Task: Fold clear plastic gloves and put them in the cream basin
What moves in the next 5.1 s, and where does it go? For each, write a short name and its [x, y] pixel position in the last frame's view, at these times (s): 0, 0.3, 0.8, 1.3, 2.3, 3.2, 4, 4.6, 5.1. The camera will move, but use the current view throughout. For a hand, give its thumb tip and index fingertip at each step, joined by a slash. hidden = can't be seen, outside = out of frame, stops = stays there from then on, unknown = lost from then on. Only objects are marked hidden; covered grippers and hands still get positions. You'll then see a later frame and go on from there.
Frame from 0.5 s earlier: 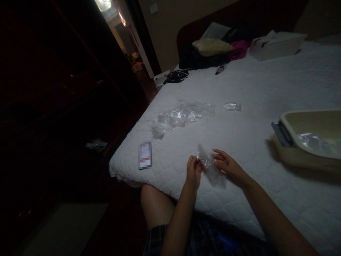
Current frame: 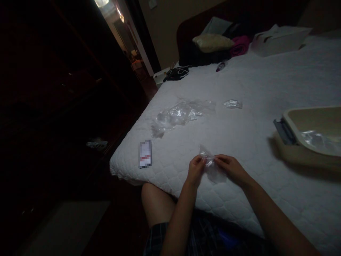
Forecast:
clear plastic glove: [213, 166] [214, 166] [217, 167] [220, 156] [222, 179] [224, 173] [226, 173] [226, 170] [223, 169]
left hand: [207, 159]/[207, 159] [206, 161]/[200, 165] [199, 157]/[197, 157] [195, 157]/[197, 153] [197, 156]/[200, 156] [203, 169]/[203, 161] [203, 161]/[206, 153] [205, 163]/[205, 154] [204, 164]/[207, 160]
right hand: [213, 160]/[212, 160] [220, 157]/[223, 159] [235, 157]/[241, 148] [214, 171]/[209, 164] [230, 159]/[225, 158] [226, 151]/[225, 148] [221, 158]/[220, 144] [226, 145]/[228, 148] [210, 155]/[211, 156]

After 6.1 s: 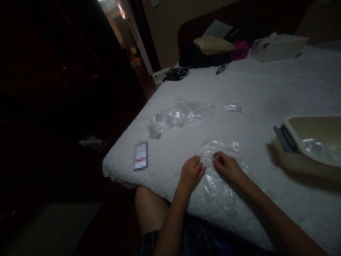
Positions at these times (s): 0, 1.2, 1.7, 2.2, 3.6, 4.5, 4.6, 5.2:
clear plastic glove: [223, 176] [232, 171] [231, 166] [232, 168] [223, 167] [223, 164] [224, 164] [230, 170]
left hand: [205, 168]/[206, 166] [208, 176]/[211, 171] [208, 177]/[211, 172] [210, 177]/[212, 173] [211, 180]/[215, 175] [214, 182]/[217, 180] [214, 182]/[217, 178] [215, 186]/[222, 178]
right hand: [214, 159]/[212, 158] [221, 193]/[213, 191] [223, 170]/[219, 163] [220, 181]/[220, 182] [224, 165]/[221, 162] [220, 172]/[220, 164] [220, 173]/[220, 164] [235, 209]/[228, 193]

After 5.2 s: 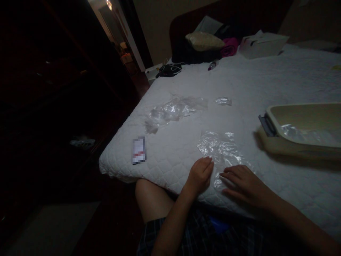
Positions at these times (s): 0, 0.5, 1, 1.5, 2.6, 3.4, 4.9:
clear plastic glove: [223, 156] [224, 155] [220, 150] [217, 147] [224, 154] [222, 149] [223, 151]
left hand: [210, 171]/[215, 164] [215, 173]/[218, 168] [214, 172]/[218, 168] [214, 172]/[219, 167] [214, 172]/[219, 168] [224, 178]/[227, 169] [224, 177]/[227, 166]
right hand: [227, 188]/[221, 176] [230, 183]/[221, 182] [224, 158]/[221, 153] [219, 157]/[218, 158] [254, 182]/[244, 176] [238, 171]/[234, 167] [259, 166]/[256, 162]

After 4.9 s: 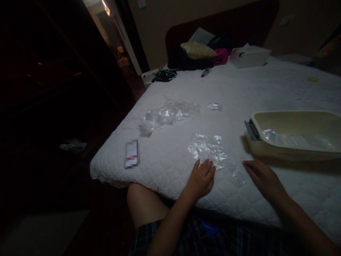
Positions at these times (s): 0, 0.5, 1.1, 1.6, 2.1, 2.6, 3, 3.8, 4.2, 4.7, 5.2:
clear plastic glove: [213, 154] [214, 154] [212, 153] [212, 152] [210, 150] [210, 149] [209, 149] [207, 149] [211, 152] stops
left hand: [213, 179]/[216, 169] [220, 179]/[219, 166] [221, 181]/[218, 167] [222, 181]/[219, 167] [222, 181]/[220, 169] [222, 181]/[220, 168] [222, 181]/[219, 168] [217, 180]/[216, 169] [196, 164]/[197, 159] [193, 141]/[193, 144] [196, 144]/[195, 143]
right hand: [246, 168]/[243, 164] [239, 170]/[234, 165] [235, 167]/[230, 163] [235, 166]/[228, 164] [228, 163]/[227, 164] [219, 160]/[223, 156] [221, 157]/[218, 155] [216, 158]/[212, 157] [229, 149]/[228, 146] [224, 145]/[223, 146] [223, 146]/[224, 145]

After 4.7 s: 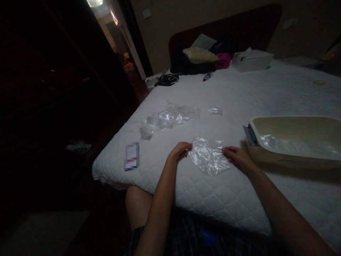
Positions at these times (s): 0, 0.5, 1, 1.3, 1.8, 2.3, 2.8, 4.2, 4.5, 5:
clear plastic glove: [209, 156] [210, 156] [211, 160] [211, 160] [211, 160] [212, 161] [211, 161] [212, 165] [202, 164] [210, 165]
left hand: [192, 145]/[192, 148] [194, 148]/[193, 147] [193, 149]/[194, 148] [192, 150]/[193, 149] [195, 153]/[193, 145] [185, 146]/[185, 152] [193, 154]/[191, 159] [192, 161]/[195, 159] [193, 162]/[196, 160] [195, 167]/[198, 159]
right hand: [222, 150]/[222, 151] [222, 150]/[223, 149] [223, 152]/[224, 151] [224, 153]/[223, 153] [221, 153]/[223, 150] [232, 152]/[232, 152] [225, 158]/[225, 161] [233, 153]/[229, 149] [203, 172]/[204, 157] [202, 179]/[203, 163]

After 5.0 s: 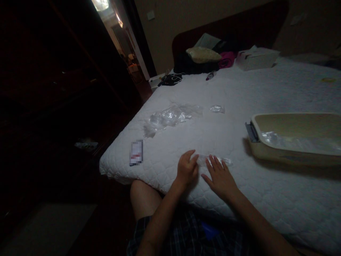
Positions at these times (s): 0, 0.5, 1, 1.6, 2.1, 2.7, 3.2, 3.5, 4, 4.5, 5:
clear plastic glove: [211, 161] [206, 162] [209, 162] [207, 162] [206, 163] [205, 166] [205, 159] [205, 155] stops
left hand: [196, 163]/[200, 155] [203, 173]/[202, 162] [202, 173]/[200, 160] [200, 175]/[198, 163] [206, 187]/[203, 173] [201, 171]/[203, 167] [200, 165]/[201, 162] [200, 160]/[199, 157] [200, 159]/[199, 156] [199, 159]/[198, 156] [200, 165]/[204, 159]
right hand: [203, 175]/[205, 159] [205, 175]/[206, 160] [238, 156]/[229, 154] [214, 169]/[213, 160] [214, 172]/[208, 163] [212, 170]/[206, 165] [211, 168]/[208, 166] [210, 161]/[211, 159] [212, 163]/[211, 155] [209, 167]/[203, 159] [209, 168]/[203, 159]

